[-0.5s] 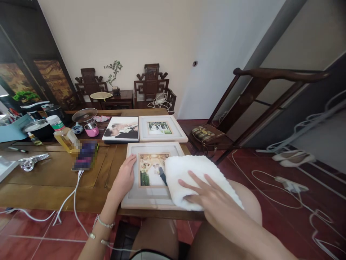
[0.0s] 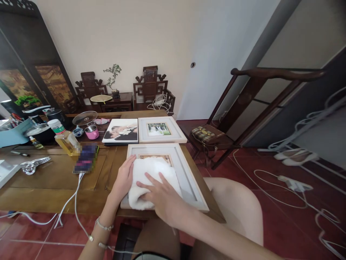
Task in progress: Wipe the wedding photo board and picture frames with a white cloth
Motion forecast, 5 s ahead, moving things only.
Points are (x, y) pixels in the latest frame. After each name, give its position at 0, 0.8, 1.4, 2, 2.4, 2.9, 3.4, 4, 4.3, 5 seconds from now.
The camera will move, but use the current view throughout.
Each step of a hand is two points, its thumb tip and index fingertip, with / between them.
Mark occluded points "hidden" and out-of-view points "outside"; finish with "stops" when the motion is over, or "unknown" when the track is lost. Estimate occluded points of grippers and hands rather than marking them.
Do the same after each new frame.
white fluffy cloth: (154, 182) (164, 146) (178, 153) (185, 167) (182, 156) (189, 181) (180, 162) (182, 155) (178, 156) (177, 154)
left hand: (133, 164)/(138, 157) (130, 172)/(142, 168) (131, 171)/(141, 164) stops
right hand: (159, 203)/(140, 201) (170, 159)/(154, 155) (185, 169)/(167, 159) (196, 187)/(171, 171) (184, 170)/(167, 161) (199, 206)/(170, 187) (185, 180)/(166, 168) (186, 172)/(169, 159) (180, 170)/(164, 160) (182, 170)/(164, 158)

